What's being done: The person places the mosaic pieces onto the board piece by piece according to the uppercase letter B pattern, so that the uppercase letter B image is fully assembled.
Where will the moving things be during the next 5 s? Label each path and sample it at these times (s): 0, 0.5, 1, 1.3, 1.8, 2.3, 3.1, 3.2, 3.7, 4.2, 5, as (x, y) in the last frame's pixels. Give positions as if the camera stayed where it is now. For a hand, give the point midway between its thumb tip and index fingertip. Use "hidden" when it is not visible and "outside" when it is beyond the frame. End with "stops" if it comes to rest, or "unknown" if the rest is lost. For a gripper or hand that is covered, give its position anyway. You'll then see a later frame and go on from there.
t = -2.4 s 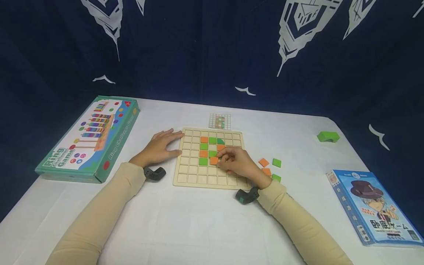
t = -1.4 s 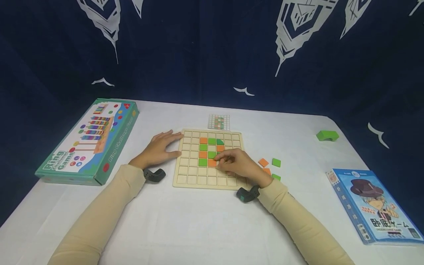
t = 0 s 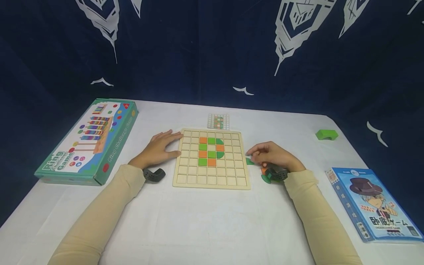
dark green quarter-circle tile: (250, 161) (249, 160) (248, 152) (247, 148) (237, 152) (225, 158) (221, 162) stops
right hand: (254, 158) (253, 162) (254, 152) (253, 147) (243, 151) (232, 157) (227, 161) (227, 161) (227, 162) (228, 160) (260, 149)

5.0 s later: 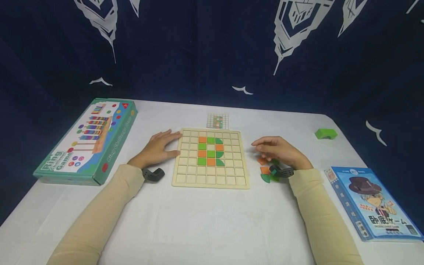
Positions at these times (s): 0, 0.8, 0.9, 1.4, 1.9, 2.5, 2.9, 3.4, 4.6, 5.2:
orange square tile: (262, 160) (262, 160) (262, 160) (260, 158) (259, 154) (249, 147) (239, 148) (227, 152) (205, 168) (202, 169)
right hand: (259, 148) (269, 158) (269, 159) (267, 160) (266, 156) (258, 149) (247, 150) (235, 154) (213, 171) (209, 172)

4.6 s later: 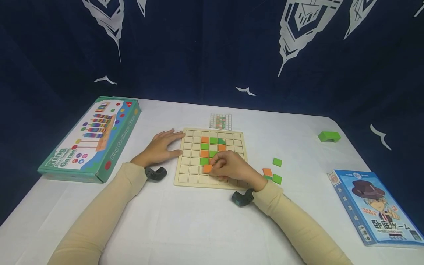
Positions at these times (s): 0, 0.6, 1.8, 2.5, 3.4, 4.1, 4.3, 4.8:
light green square tile: (278, 162) (278, 162) (278, 162) (278, 162) (278, 162) (273, 159) (272, 158) (271, 156)
right hand: (215, 171) (212, 172) (235, 160) (267, 147) (283, 154) (280, 161) (280, 160) (279, 157)

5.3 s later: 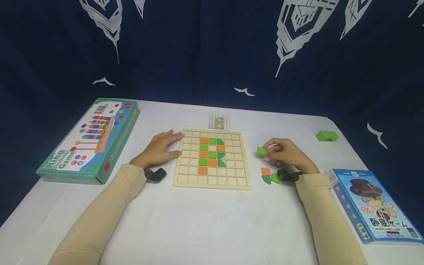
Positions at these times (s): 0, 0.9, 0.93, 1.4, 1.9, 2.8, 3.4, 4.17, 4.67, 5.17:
light green square tile: (262, 151) (238, 147) (238, 147) (228, 152) (218, 160) (206, 176) (202, 179) stops
right hand: (269, 153) (247, 149) (246, 149) (235, 154) (227, 162) (215, 178) (211, 181) (219, 176) (246, 163) (268, 156)

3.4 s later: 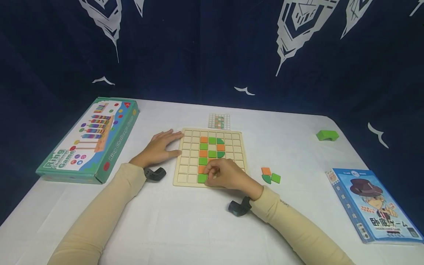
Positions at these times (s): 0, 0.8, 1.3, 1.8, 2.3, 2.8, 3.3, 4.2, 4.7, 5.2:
orange square tile: (266, 171) (266, 171) (266, 171) (266, 171) (266, 171) (266, 167) (265, 165) (257, 160) (245, 160) (235, 161)
right hand: (211, 181) (218, 176) (246, 163) (268, 156) (273, 159) (272, 163) (273, 166) (266, 162) (255, 162) (244, 164)

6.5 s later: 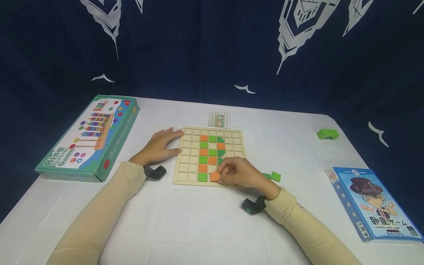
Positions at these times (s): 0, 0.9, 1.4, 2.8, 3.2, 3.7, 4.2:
dark green quarter-circle tile: (267, 176) (267, 176) hidden (266, 177) (266, 177) (265, 166) (260, 161)
right hand: (224, 178) (223, 179) (241, 170) (273, 179) (274, 180) (272, 168) (266, 161)

